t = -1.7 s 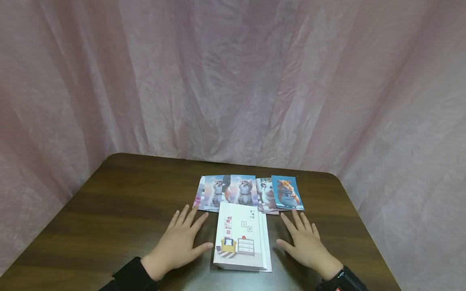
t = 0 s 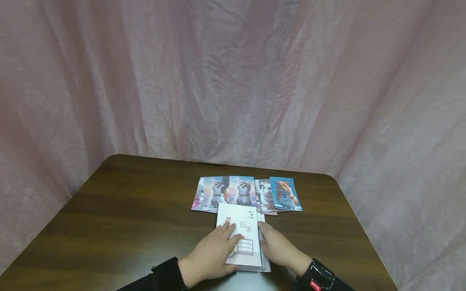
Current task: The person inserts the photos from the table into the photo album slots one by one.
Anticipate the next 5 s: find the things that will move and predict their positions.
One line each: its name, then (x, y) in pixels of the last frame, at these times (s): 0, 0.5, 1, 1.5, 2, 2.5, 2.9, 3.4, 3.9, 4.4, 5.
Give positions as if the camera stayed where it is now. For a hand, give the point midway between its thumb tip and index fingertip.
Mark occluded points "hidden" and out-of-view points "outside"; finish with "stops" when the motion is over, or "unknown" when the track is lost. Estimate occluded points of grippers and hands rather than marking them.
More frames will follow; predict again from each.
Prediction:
white photo album: (241, 238) (240, 237) (240, 236) (240, 237) (235, 236) (224, 235) (218, 235) (217, 235) (220, 236) stops
left hand: (238, 251) (239, 247) (241, 240) (240, 227) (209, 218) (180, 209) (170, 216) (172, 226) (178, 232) stops

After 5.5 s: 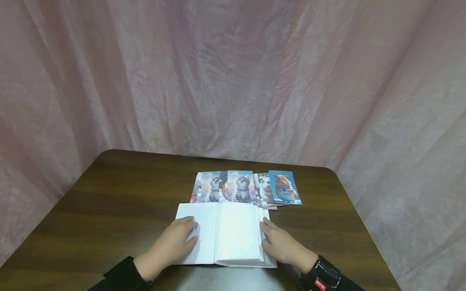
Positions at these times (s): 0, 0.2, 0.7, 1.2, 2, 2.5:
left hand: (196, 232) (213, 236) (237, 249) (236, 250) stops
right hand: (259, 230) (260, 230) (260, 231) (259, 232) (252, 195) (245, 174)

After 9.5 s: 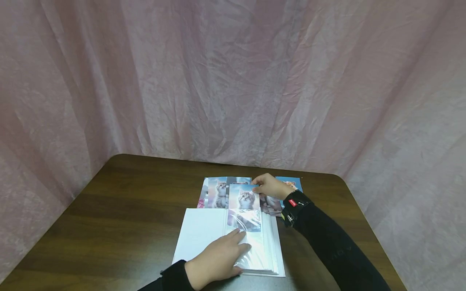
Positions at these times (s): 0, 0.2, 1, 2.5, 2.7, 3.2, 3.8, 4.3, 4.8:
pastel gray kitten photo: (245, 208) (245, 212) (245, 221) (243, 226) (243, 229) (243, 235) stops
right hand: (249, 188) (249, 192) (249, 200) (240, 200) (240, 202) (239, 207) (239, 209) (239, 209) (243, 203)

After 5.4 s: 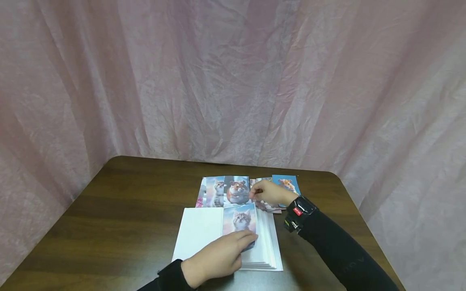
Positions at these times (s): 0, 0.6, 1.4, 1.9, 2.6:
pastel gray kitten photo: (240, 225) (232, 216) hidden hidden hidden
left hand: (247, 244) (235, 235) (192, 236) (189, 249) (200, 252)
right hand: (249, 198) (256, 199) (262, 201) (264, 203) (250, 182)

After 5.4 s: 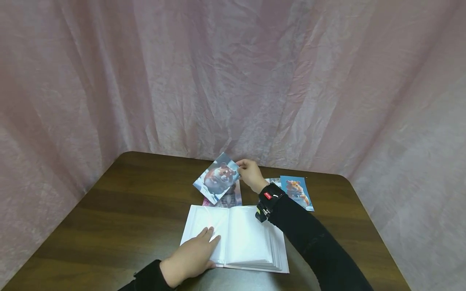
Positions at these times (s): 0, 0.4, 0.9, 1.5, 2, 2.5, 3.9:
gray photo of orange animal: (218, 178) (210, 179) (210, 185) (220, 191) (218, 193) (214, 207) (211, 222)
right hand: (235, 167) (229, 170) (227, 174) (231, 176) (228, 177) (220, 188) (218, 199)

